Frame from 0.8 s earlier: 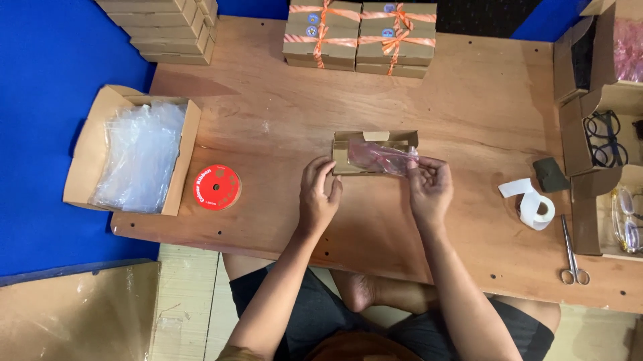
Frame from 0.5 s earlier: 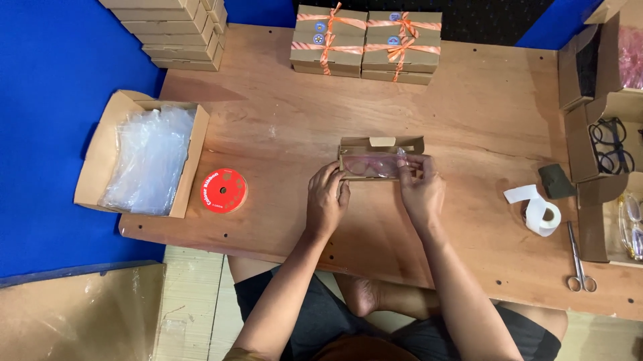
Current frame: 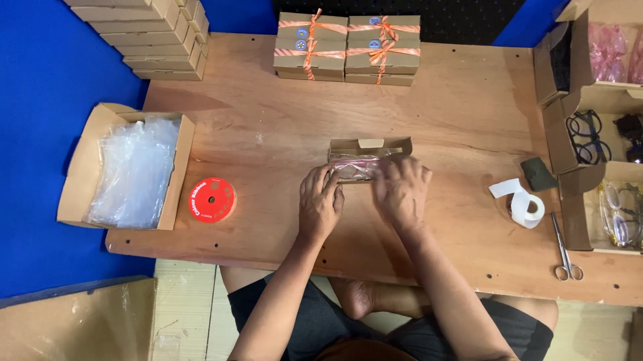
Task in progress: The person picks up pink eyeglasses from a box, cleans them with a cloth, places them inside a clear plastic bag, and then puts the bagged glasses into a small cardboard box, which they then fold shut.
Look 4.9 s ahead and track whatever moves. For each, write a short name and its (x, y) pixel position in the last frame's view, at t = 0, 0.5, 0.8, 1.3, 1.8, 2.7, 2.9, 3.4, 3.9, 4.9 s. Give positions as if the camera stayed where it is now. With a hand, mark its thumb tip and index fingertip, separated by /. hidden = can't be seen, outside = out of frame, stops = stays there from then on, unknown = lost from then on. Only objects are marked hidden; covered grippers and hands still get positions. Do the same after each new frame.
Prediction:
pink eyeglasses in a clear plastic bag: (364, 167) (366, 168) (367, 167) (364, 168) (365, 168) (370, 168) (370, 167) (373, 170) (373, 177) (373, 177)
small brown cardboard box: (370, 163) (370, 163) (370, 163) (370, 163) (370, 163) (370, 163) (370, 163) (370, 163) (370, 163) (372, 178)
right hand: (374, 170)/(381, 166) (366, 178)/(377, 164) (367, 178)/(379, 164) (365, 179)/(378, 163) (367, 180)/(380, 164) (369, 180)/(383, 163) (370, 179)/(383, 163) (371, 181)/(386, 167) (417, 175)/(421, 169) (414, 174)/(410, 175)

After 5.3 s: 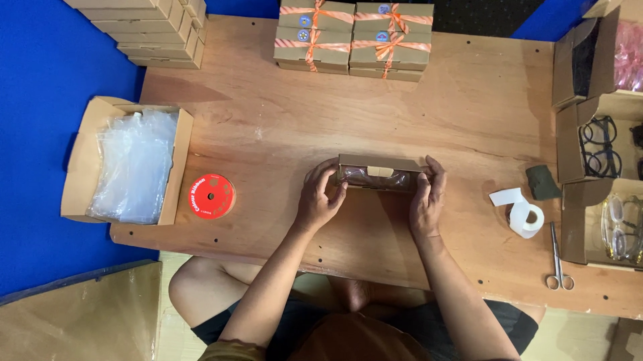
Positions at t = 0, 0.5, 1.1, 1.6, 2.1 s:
right hand: (423, 174)/(426, 159) (413, 185)/(405, 170) (382, 186)/(382, 182) (379, 191)/(376, 188) (376, 192)/(381, 190)

